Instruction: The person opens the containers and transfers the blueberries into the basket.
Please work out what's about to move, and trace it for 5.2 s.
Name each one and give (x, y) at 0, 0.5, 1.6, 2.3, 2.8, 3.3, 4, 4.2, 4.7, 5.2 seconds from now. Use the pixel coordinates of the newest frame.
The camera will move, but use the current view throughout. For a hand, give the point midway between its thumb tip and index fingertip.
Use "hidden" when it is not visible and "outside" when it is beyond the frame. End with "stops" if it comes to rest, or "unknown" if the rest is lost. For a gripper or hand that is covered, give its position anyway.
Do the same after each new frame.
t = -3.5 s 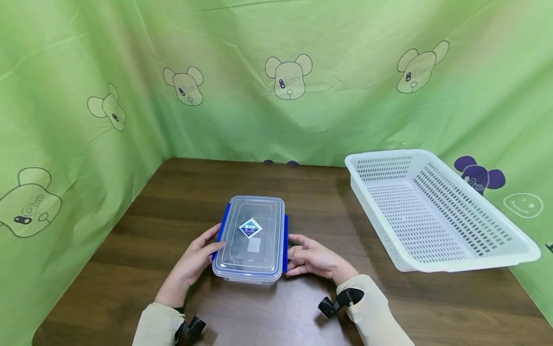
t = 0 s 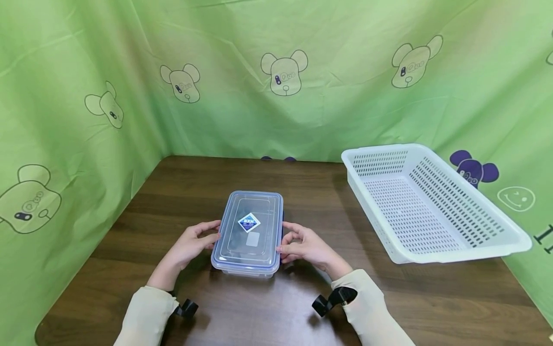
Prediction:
clear plastic lid with diamond label: (250, 231) (250, 229) (250, 222) (183, 228) (164, 246) (165, 260) stops
left hand: (235, 229) (237, 228) (232, 221) (165, 231) (148, 252) unknown
right hand: (294, 236) (295, 237) (297, 232) (232, 235) (205, 262) (200, 275) (206, 270) (214, 260) (253, 214) (255, 222)

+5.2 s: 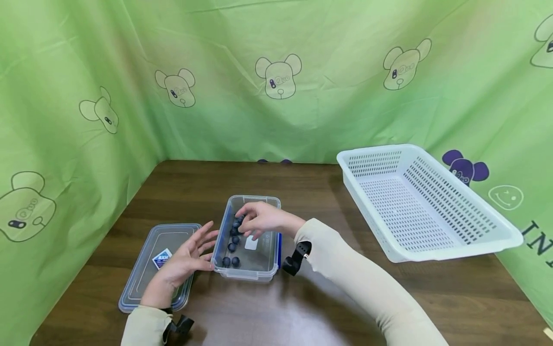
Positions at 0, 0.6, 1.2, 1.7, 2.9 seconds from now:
blueberry: (236, 261) (236, 261) (238, 264) (238, 265) (283, 212)
left hand: (229, 243) (233, 247) (235, 247) (236, 248) (239, 250)
right hand: (253, 224) (249, 254) (251, 262) (249, 266) (295, 213)

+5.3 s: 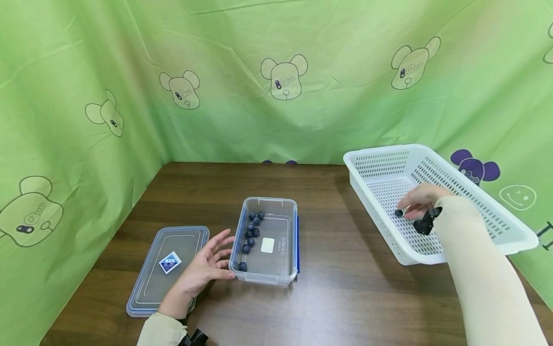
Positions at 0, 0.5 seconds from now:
right hand: (413, 209) (404, 186)

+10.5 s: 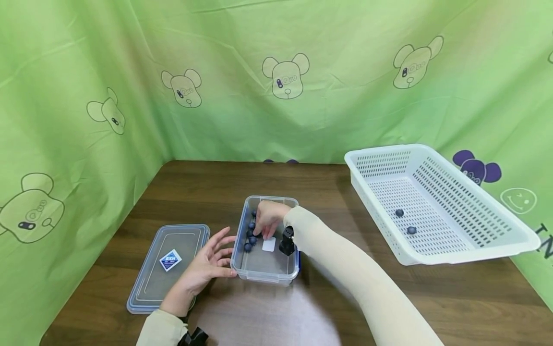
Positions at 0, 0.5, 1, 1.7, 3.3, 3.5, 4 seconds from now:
blueberry: (257, 233) (268, 217) (310, 190) (377, 179) hidden (408, 218) (408, 218)
right hand: (271, 233) (282, 216) (324, 191) (390, 179) unknown

